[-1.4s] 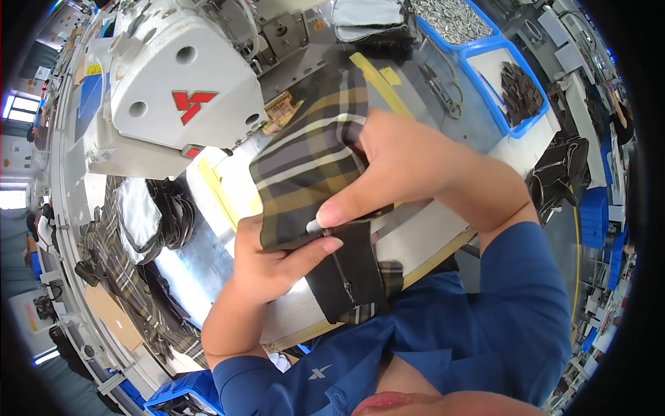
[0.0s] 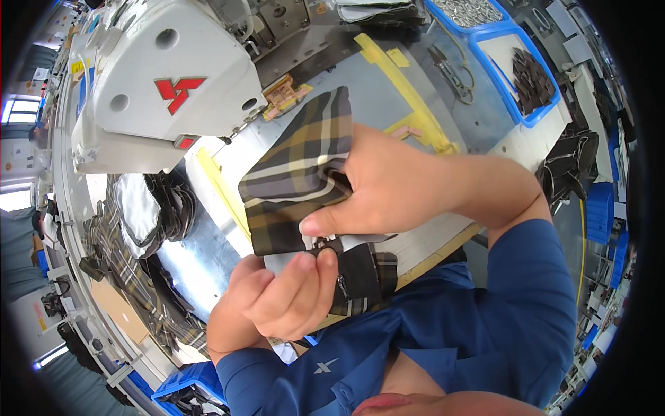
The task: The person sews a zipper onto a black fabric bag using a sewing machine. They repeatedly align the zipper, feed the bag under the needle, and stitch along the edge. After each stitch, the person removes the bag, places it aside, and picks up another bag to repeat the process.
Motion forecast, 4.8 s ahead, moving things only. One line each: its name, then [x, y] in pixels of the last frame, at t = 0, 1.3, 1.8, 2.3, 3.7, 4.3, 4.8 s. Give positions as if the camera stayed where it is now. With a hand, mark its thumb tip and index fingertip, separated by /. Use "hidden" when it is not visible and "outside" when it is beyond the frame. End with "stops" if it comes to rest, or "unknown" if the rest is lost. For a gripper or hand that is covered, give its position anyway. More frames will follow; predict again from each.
black zippered bag panel with plaid lining: [306, 203] [282, 229] [299, 226] [295, 241] [312, 231] [339, 196] [347, 181]
left hand: [301, 260]/[324, 258] [304, 268]/[311, 276] [312, 279]/[284, 265] [288, 286]/[272, 265] [312, 271]/[305, 259] [309, 165]/[293, 153] [342, 184]/[300, 123]
right hand: [312, 227]/[283, 181] [339, 247]/[316, 237] [336, 247]/[324, 233] [344, 262]/[331, 257] [343, 263]/[334, 256] [306, 126]/[320, 112] [309, 110]/[328, 99]

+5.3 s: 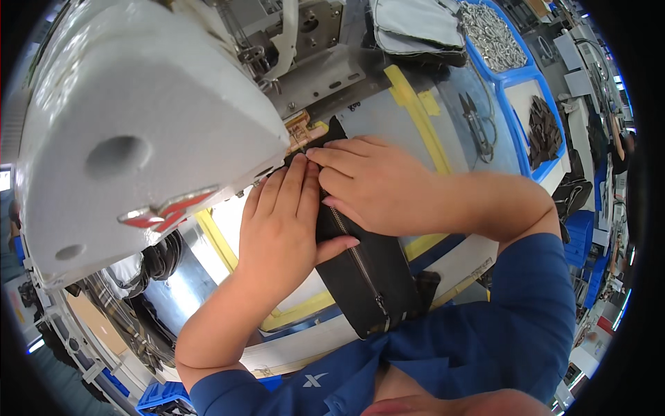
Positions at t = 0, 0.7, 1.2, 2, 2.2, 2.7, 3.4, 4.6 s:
small dark leather tab: hidden hidden hidden hidden [533, 101] [528, 102] hidden [310, 151]
left hand: [346, 241]/[310, 166] [342, 244]/[312, 171] [337, 241]/[304, 166] [324, 221]/[298, 165] [324, 222]/[300, 164] [333, 219]/[308, 165] [349, 241]/[333, 199] [338, 226]/[309, 177]
right hand: [332, 198]/[320, 172] [336, 206]/[320, 171] [351, 198]/[347, 164] [529, 105]/[535, 103] [536, 103]/[539, 99] [532, 99]/[534, 98] [329, 152]/[319, 142] [333, 175]/[318, 166]

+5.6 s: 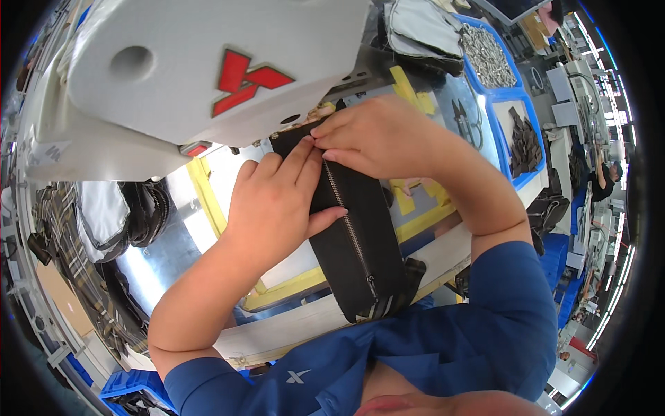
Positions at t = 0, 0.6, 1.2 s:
black zippered bag panel with plaid lining: [349, 218] [329, 223] [326, 231]
left hand: [332, 213]/[311, 152] [311, 208]/[283, 152] [306, 212]/[278, 155]
right hand: [333, 155]/[329, 146] [323, 158]/[305, 145] [316, 166]/[300, 149]

